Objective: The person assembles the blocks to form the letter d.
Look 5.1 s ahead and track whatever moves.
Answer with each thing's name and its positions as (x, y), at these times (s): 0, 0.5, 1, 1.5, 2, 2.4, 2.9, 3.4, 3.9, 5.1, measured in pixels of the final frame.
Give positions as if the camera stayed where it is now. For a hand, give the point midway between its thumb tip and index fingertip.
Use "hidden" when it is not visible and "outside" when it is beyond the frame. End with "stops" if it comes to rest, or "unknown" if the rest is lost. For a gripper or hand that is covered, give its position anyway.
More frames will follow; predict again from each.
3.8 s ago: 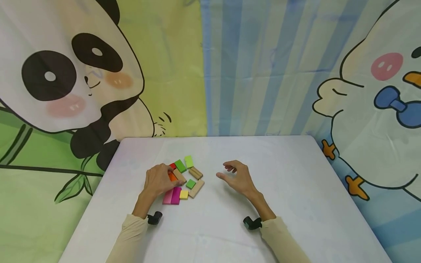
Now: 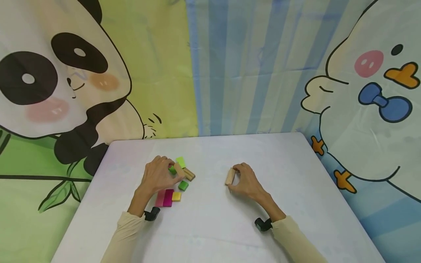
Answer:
plain wooden block: (230, 177) (235, 177) (239, 177) (239, 177) (239, 177) (239, 176) (239, 176) (239, 176) stops
plain wooden block: (180, 170) (195, 168) (212, 164) (220, 162) (225, 161) (228, 160) (229, 160) (233, 160) (236, 160) (237, 163)
left hand: (175, 173) (192, 169) (208, 165) (218, 163) (223, 161) (226, 160) (227, 158) (230, 158) (233, 158) (234, 163)
right hand: (229, 178) (235, 178) (238, 178) (238, 177) (238, 177) (238, 177) (239, 178) (238, 178) (238, 178) (238, 181)

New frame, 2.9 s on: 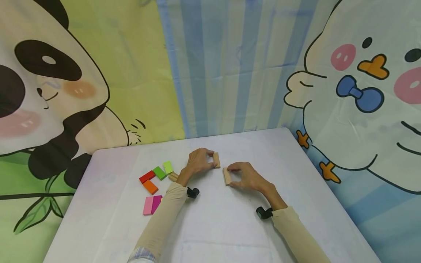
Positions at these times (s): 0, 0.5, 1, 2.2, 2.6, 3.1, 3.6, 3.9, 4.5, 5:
plain wooden block: (216, 160) (221, 160) (223, 160) (224, 163) stops
left hand: (214, 159) (218, 159) (221, 158) (222, 163) (222, 165) (207, 155) (178, 160) (171, 168) (170, 181) (175, 181)

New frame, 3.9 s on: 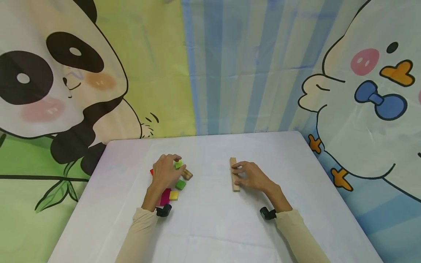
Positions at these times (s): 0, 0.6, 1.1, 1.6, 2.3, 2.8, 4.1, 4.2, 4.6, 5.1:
dark-striped wooden block: (187, 175) (185, 174) (189, 173) (206, 170) (217, 158) (221, 154) (232, 150) stops
left hand: (181, 163) (180, 176) (184, 176) (200, 171) (214, 159) (217, 154) (228, 150) stops

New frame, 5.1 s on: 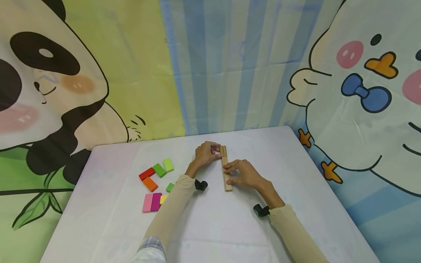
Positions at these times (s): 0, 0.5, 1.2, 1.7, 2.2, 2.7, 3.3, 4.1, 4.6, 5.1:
lime green block: (168, 165) (168, 165) (168, 165) (168, 165) (168, 165) (168, 165) (178, 158) (200, 148) (208, 145) (214, 143)
left hand: (220, 151) (220, 152) (219, 152) (191, 153) (168, 160) (165, 166) (176, 159) (198, 148) (206, 144) (212, 143)

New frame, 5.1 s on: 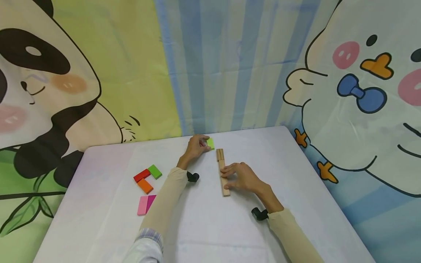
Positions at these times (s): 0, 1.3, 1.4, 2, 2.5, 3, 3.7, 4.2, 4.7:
lime green block: (210, 144) (215, 143) stops
left hand: (208, 143) (213, 142) (214, 142) (216, 142) (216, 143) (216, 143) (210, 137) (199, 137) (183, 147)

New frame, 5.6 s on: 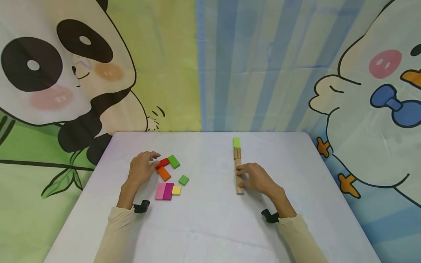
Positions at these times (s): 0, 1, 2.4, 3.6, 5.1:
green rectangular block: (174, 161) (175, 161) (202, 158) (212, 156) (227, 156)
left hand: (157, 160) (170, 162) (199, 162) (205, 157) (220, 156)

